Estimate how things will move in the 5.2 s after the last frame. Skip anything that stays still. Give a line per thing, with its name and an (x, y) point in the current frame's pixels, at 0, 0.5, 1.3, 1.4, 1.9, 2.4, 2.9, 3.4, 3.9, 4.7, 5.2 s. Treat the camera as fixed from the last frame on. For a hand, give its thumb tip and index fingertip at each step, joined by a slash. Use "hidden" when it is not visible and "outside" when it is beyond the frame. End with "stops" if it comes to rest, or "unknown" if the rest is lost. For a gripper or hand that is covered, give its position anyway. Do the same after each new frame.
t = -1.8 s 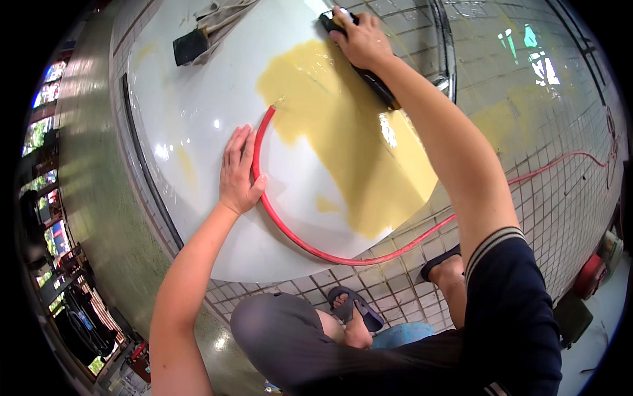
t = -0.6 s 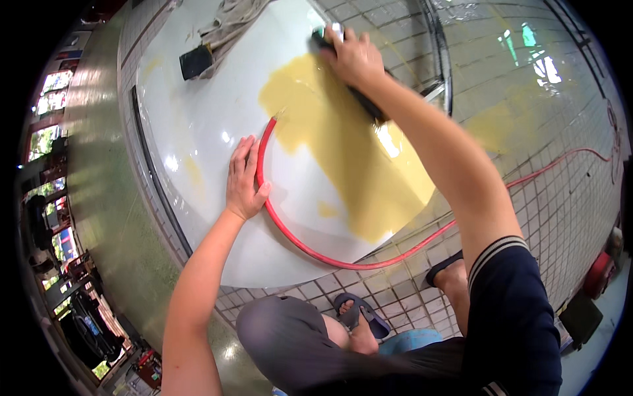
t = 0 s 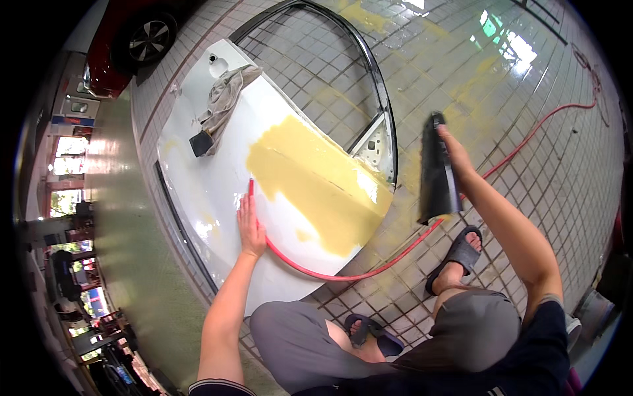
long sanding block wrapped in black sandpaper: (438, 170) (454, 196) (443, 190) (442, 192) (435, 207) (439, 211) (428, 211) (435, 204) (423, 207) (386, 190) (364, 187)
red water hose: (326, 278) (337, 250) (371, 283) (377, 284) (385, 276) (386, 278) (385, 279) (386, 278) (378, 276) (351, 276) (351, 265)
left hand: (262, 224)/(252, 195) (280, 141)/(285, 113) (352, 190)/(366, 162) (366, 192)/(383, 167) (413, 193)/(397, 151) (418, 200)/(408, 164) (407, 199)/(393, 174) (408, 193)/(394, 176) (389, 195)/(375, 184) (288, 192)/(280, 183) (257, 190)/(254, 182)
right hand: (439, 127)/(422, 139) (473, 163)/(444, 166) (456, 169)/(428, 175) (452, 171)/(422, 177) (448, 184)/(413, 189) (443, 187)/(419, 199) (436, 199)/(416, 207) (451, 197)/(415, 201) (437, 213)/(406, 210) (394, 218)/(388, 184) (378, 213)/(366, 183)

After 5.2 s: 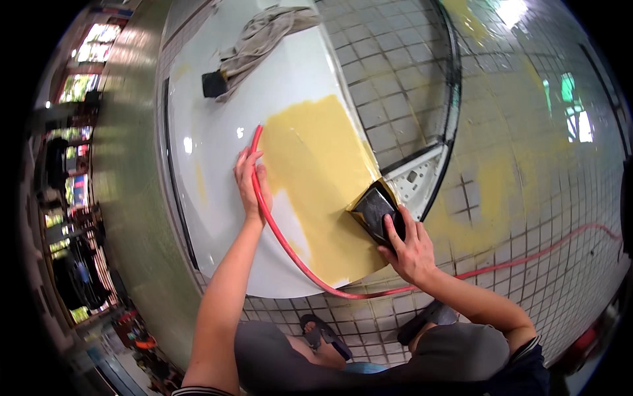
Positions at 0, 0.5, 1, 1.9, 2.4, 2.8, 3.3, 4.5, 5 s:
long sanding block wrapped in black sandpaper: (382, 217) (339, 125) (358, 147) (351, 122) (349, 145) (346, 102) (354, 140) (349, 92) (346, 128)
left hand: (260, 166)/(259, 154) (283, 170)/(281, 154) (280, 158)/(274, 146) (278, 157)/(275, 146) (273, 162)/(272, 151) stops
right hand: (382, 250)/(386, 216) (333, 134)/(331, 101) (352, 155)/(348, 123) (344, 129)/(346, 97) (343, 153)/(342, 117) (337, 106)/(334, 76) (345, 147)/(338, 113) (336, 92)/(331, 63) (339, 129)/(332, 97)

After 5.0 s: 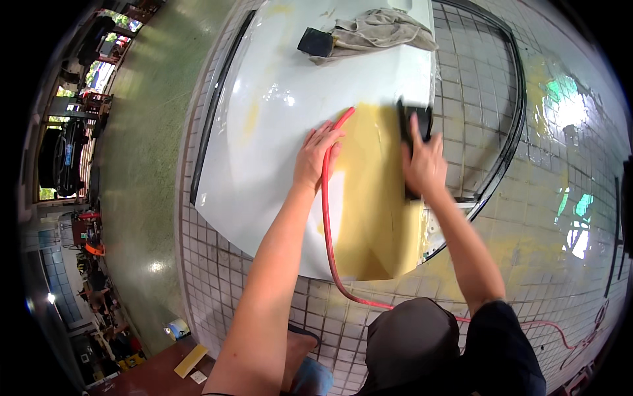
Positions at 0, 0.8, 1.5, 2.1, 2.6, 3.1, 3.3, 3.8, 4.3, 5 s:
long sanding block wrapped in black sandpaper: (415, 148) (444, 119) (414, 142) (437, 124) (419, 152) (409, 187) (423, 135) (435, 129) (436, 125) (417, 193)
right hand: (409, 147)/(419, 117) (433, 115)/(446, 91) (404, 137)/(416, 107) (426, 115)/(440, 91) (407, 145)/(420, 115) (396, 189)/(403, 151) (411, 130)/(420, 99) (424, 120)/(436, 94) (428, 110)/(444, 90) (407, 190)/(419, 154)

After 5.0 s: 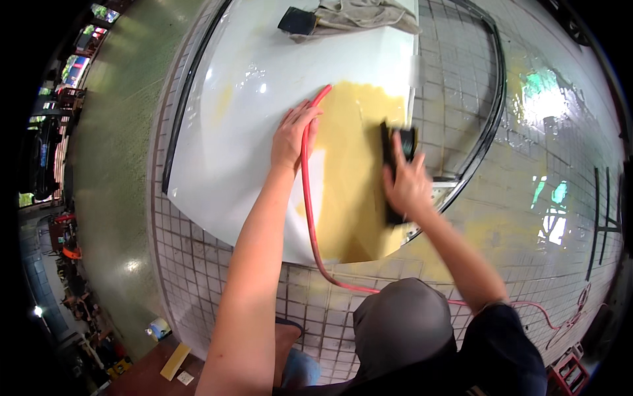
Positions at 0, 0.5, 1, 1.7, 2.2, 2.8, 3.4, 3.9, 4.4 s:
long sanding block wrapped in black sandpaper: (399, 173) (398, 170) (401, 163) (401, 139) (396, 165) (404, 186) (413, 126) (405, 154) (411, 130)
left hand: (314, 119)/(317, 112) (314, 119)/(317, 112) (316, 120)/(320, 113) (309, 121)/(316, 112) (306, 124)/(314, 114) (311, 123)/(320, 113) (311, 122)/(319, 111) (318, 127)/(319, 113) (337, 144)/(334, 126)
right hand: (388, 171)/(400, 135) (388, 169)/(395, 131) (390, 158)/(399, 122) (390, 133)/(403, 103) (384, 159)/(400, 125) (392, 180)/(404, 145) (401, 115)/(412, 89) (393, 149)/(402, 114) (398, 123)/(410, 91)

